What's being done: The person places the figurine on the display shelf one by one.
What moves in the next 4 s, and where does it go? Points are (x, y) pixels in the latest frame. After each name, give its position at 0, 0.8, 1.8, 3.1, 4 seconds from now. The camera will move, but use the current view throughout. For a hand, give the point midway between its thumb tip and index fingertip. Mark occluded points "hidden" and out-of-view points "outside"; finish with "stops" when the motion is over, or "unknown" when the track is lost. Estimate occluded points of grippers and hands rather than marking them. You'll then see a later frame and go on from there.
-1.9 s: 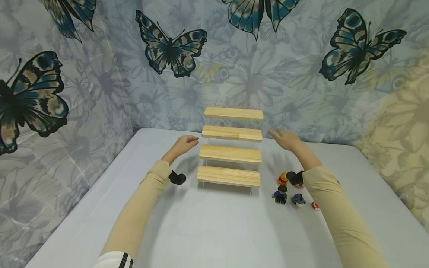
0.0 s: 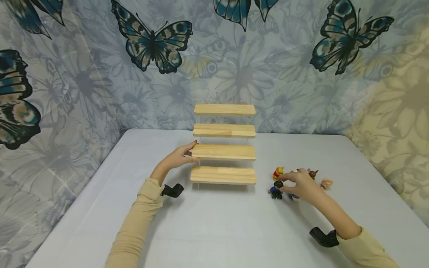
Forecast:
toy man figurine with blue top and black trousers: (276, 191) (275, 190) (276, 190) (277, 179) (272, 170)
right hand: (286, 185) (282, 185) (283, 184) (284, 173) (280, 164)

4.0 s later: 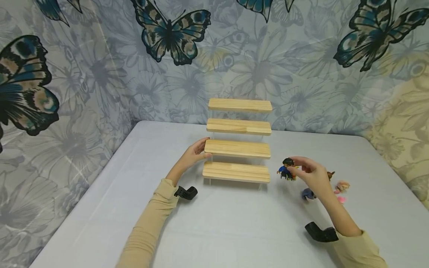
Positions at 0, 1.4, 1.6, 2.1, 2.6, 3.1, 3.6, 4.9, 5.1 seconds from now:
toy man figurine with blue top and black trousers: (286, 170) (270, 130) (266, 127) (256, 120) (251, 118) (244, 112) (234, 105) (217, 97) (216, 97)
right hand: (296, 164) (277, 122) (275, 119) (265, 113) (260, 110) (251, 104) (243, 97) (224, 88) (223, 88)

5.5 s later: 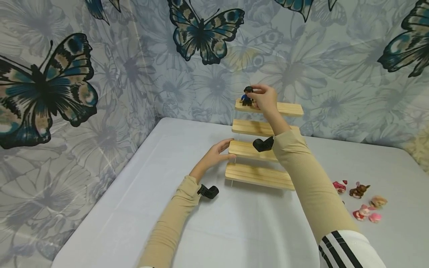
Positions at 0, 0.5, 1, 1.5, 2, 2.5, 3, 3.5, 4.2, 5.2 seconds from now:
right hand: (254, 89) (254, 89) (261, 89) (268, 100) (281, 105) (293, 111) (310, 120) (339, 136) (346, 160) (356, 179)

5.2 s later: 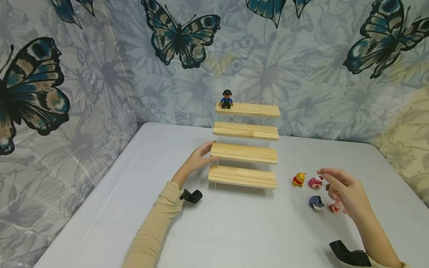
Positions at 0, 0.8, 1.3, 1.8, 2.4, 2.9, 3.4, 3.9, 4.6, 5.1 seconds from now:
blue and white shark figurine: (316, 203) (316, 203) (316, 203) (316, 203) (316, 201) (316, 201) (316, 200) (316, 198) (316, 191) (315, 191)
right hand: (328, 174) (328, 181) (323, 193) (321, 198) (322, 199) (321, 200) (321, 200) (322, 197) (324, 187) (324, 188)

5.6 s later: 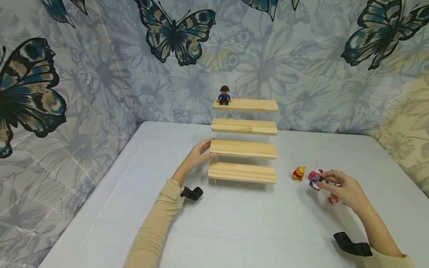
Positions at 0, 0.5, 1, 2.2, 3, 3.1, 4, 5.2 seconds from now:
blue and white shark figurine: (316, 183) (318, 178) (317, 167) (279, 133) (258, 111) (256, 110) (250, 103) (242, 100)
right hand: (325, 179) (326, 175) (325, 164) (287, 128) (267, 106) (265, 105) (257, 98) (247, 93)

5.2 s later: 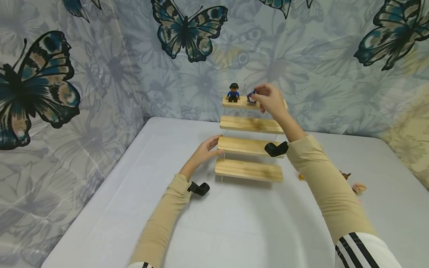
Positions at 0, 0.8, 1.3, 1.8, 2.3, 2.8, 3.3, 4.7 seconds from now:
right hand: (257, 91) (254, 91) (255, 91) (256, 91) (264, 90) (281, 98) (297, 102) (314, 131)

